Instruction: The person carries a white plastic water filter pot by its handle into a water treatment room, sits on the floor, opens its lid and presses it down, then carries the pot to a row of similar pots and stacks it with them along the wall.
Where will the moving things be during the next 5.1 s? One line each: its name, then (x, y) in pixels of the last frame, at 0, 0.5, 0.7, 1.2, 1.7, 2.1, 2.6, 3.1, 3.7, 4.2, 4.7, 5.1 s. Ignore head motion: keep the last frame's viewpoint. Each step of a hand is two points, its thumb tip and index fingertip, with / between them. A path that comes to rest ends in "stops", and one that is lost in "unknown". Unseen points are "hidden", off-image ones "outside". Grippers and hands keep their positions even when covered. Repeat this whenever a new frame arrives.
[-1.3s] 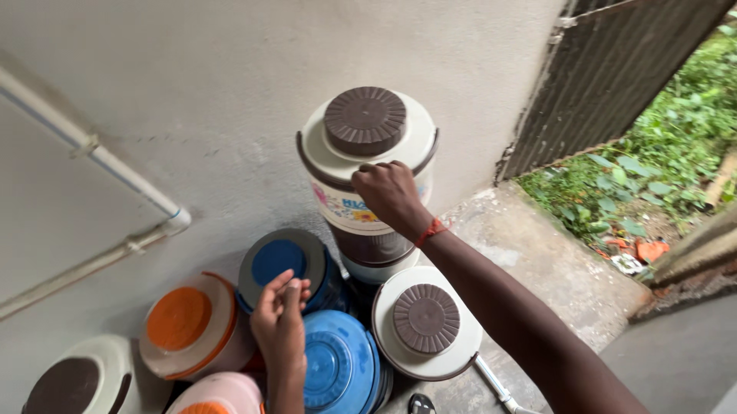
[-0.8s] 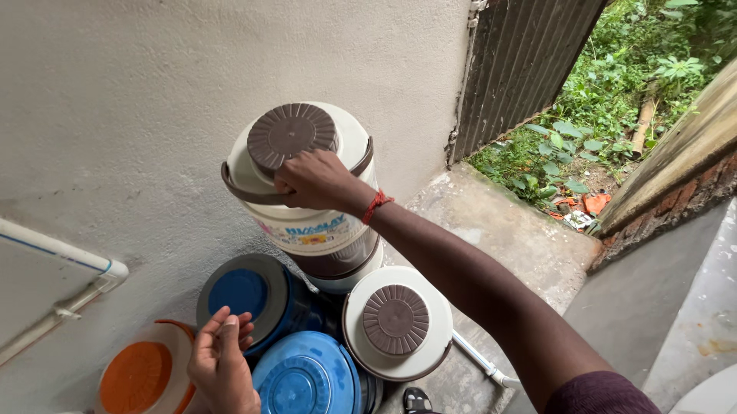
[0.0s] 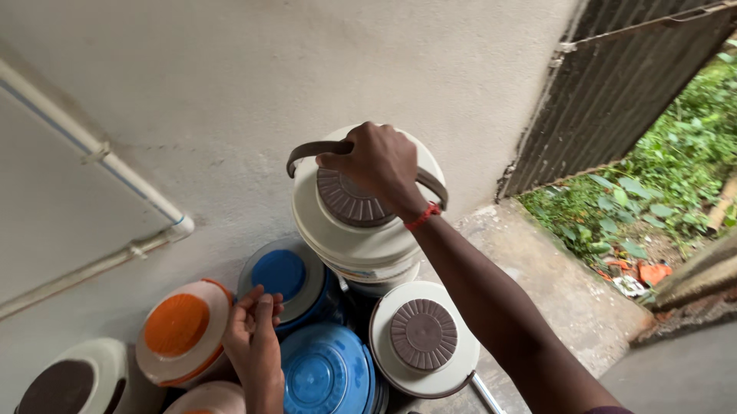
white water pot with brown lid and handle: (366, 213) (249, 328) outside outside outside outside outside outside outside outside outside outside
left hand: (264, 297)/(264, 288) (165, 326)/(77, 328) (69, 405)/outside outside outside outside outside outside outside outside outside outside
right hand: (319, 159)/(345, 159) (167, 276)/(225, 235) outside/(113, 333) outside outside outside outside outside outside outside outside outside

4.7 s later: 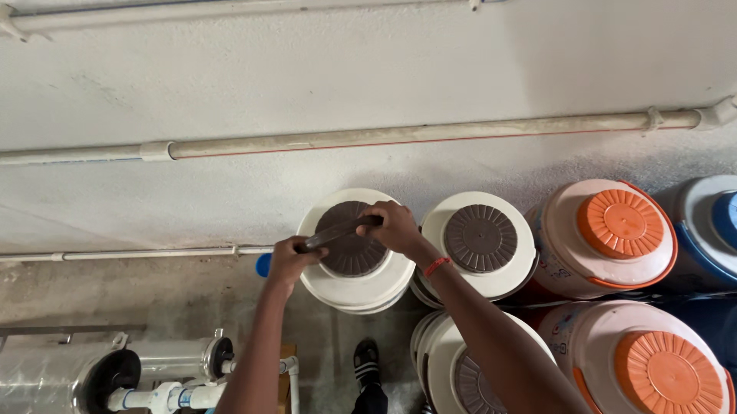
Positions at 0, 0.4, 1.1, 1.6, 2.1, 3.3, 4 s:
white water pot with brown lid and handle: (356, 250) (358, 247) (353, 255) (357, 253) (358, 249) (395, 305) outside
left hand: (328, 252)/(316, 249) (332, 240)/(325, 253) (342, 260)/(290, 251) (349, 262)/(307, 252) (349, 254)/(307, 233) (417, 326)/(400, 295) outside
right hand: (356, 234)/(362, 222) (366, 240)/(368, 228) (386, 268)/(415, 258) (389, 274)/(422, 249) (377, 274)/(381, 242) (460, 406)/(459, 367) outside

